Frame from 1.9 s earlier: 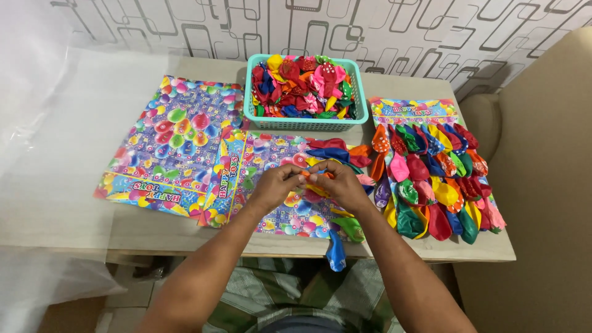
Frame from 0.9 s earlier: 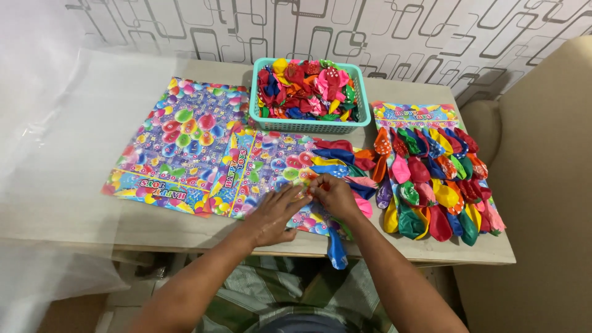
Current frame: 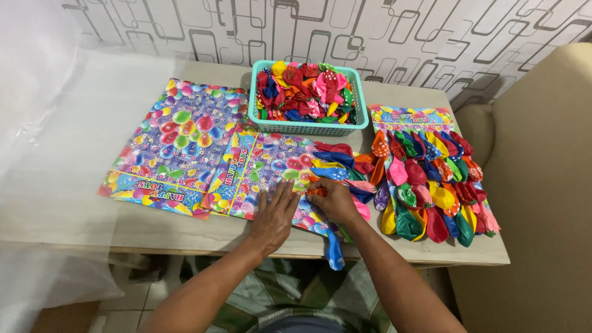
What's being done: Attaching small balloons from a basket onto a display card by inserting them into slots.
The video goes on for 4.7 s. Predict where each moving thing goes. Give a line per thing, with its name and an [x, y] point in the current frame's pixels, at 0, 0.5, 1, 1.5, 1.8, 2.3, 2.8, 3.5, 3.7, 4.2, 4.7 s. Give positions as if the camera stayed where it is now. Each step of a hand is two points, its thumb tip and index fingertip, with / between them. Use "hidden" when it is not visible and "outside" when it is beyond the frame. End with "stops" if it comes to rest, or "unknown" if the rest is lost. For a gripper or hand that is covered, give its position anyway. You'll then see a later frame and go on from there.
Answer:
left hand: [286, 213]/[299, 195] [287, 213]/[301, 194] [286, 212]/[301, 194] [286, 212]/[300, 193] [285, 212]/[299, 193] [289, 213]/[295, 191] [302, 208]/[291, 183] [287, 203]/[278, 174] [265, 196]/[253, 170] [268, 174]/[255, 155] [283, 101]/[277, 95]
right hand: [307, 197]/[309, 186] [308, 194]/[306, 191] [308, 193]/[307, 189] [306, 195]/[304, 193] [305, 193]/[303, 184] [303, 190]/[300, 186] [317, 190]/[312, 184] [306, 191]/[309, 169] [307, 191]/[309, 170] [317, 186]/[316, 166] [318, 185]/[317, 163]

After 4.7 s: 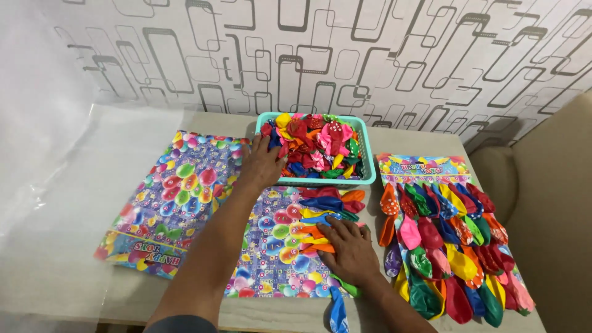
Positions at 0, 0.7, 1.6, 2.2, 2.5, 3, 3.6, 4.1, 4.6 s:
dark blue balloon: [274, 141] [281, 203] [314, 255] [308, 261] [313, 261] [319, 260] [311, 261] [309, 251] hidden
left hand: [285, 157]/[279, 149] [288, 209]/[293, 200] [287, 257]/[294, 248] [299, 258]/[298, 251] [299, 260]/[298, 253] [293, 303]/[301, 257] [293, 291]/[301, 257] [296, 287]/[302, 256] [299, 287]/[304, 255]
right hand: [320, 250]/[320, 223] [319, 250]/[317, 225] [332, 257]/[325, 246] [301, 270]/[302, 249] [302, 265]/[301, 257] [307, 264]/[307, 260] [303, 269]/[303, 263] [303, 262]/[304, 259] [303, 264]/[303, 259]

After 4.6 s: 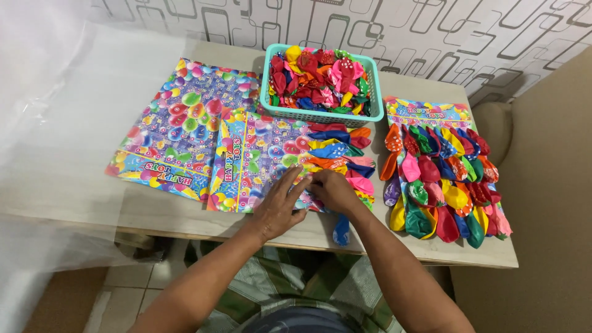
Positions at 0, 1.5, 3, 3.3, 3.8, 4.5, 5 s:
pink balloon: hidden [324, 92] [330, 89] [336, 96] [330, 160] [316, 183] [317, 191]
left hand: [304, 208]/[312, 177] [293, 162]/[290, 141] [308, 119]/[302, 103] [320, 119]/[316, 94] [306, 170]/[306, 164] [307, 189]/[306, 179] [304, 189]/[303, 182]
right hand: [309, 189]/[308, 185] [298, 161]/[303, 138] [333, 98]/[328, 97] [366, 91]/[348, 91] [366, 144]/[352, 152] [309, 197]/[311, 175] [310, 195]/[311, 187]

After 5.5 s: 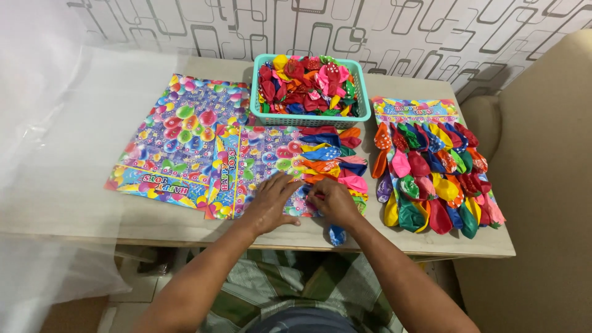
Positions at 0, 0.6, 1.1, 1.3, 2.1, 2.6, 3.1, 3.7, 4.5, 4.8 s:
left hand: [298, 222]/[303, 184] [290, 209]/[298, 180] [293, 209]/[296, 174] [293, 211]/[295, 175] [295, 199]/[294, 176] [297, 197]/[292, 174] [280, 192]/[272, 168] stops
right hand: [310, 199]/[310, 196] [305, 198]/[305, 194] [304, 198]/[302, 193] [302, 200]/[302, 188] [309, 180]/[308, 174] [296, 188]/[298, 167] [312, 179]/[313, 159] [305, 205]/[304, 202] [311, 206]/[302, 202] [311, 208]/[302, 203]

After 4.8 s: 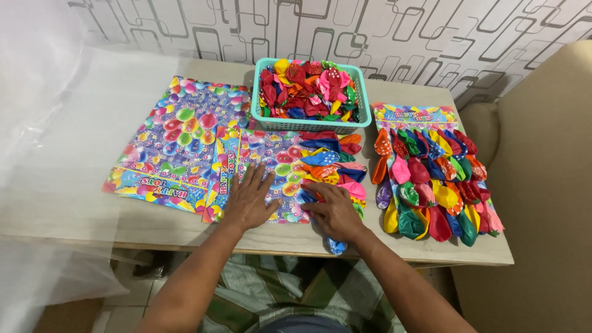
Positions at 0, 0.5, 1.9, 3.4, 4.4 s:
green polka-dot balloon: hidden hidden [335, 114] [319, 185] [311, 191]
left hand: [280, 199]/[274, 175] [285, 202]/[282, 177] [309, 133]/[298, 110] [294, 183]/[300, 183] [299, 192]/[301, 191]
right hand: [310, 213]/[301, 208] [289, 205]/[294, 178] [341, 126]/[344, 115] [335, 171]/[336, 179] [305, 194]/[305, 181]

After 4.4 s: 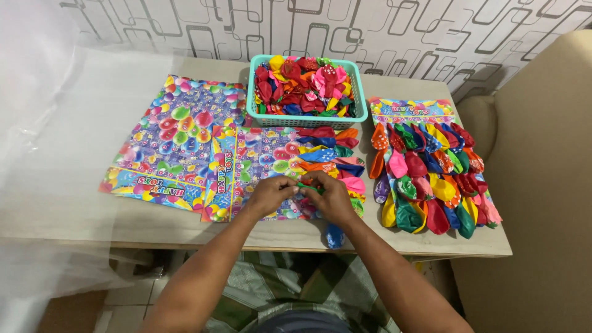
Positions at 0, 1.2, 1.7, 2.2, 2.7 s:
green polka-dot balloon: [310, 188] hidden hidden hidden [314, 213]
left hand: [297, 188]/[300, 187] [296, 220]/[296, 188] stops
right hand: [303, 191]/[303, 177] [304, 213]/[304, 210] [300, 213]/[301, 209] [302, 212]/[302, 209] [312, 210]/[318, 205]

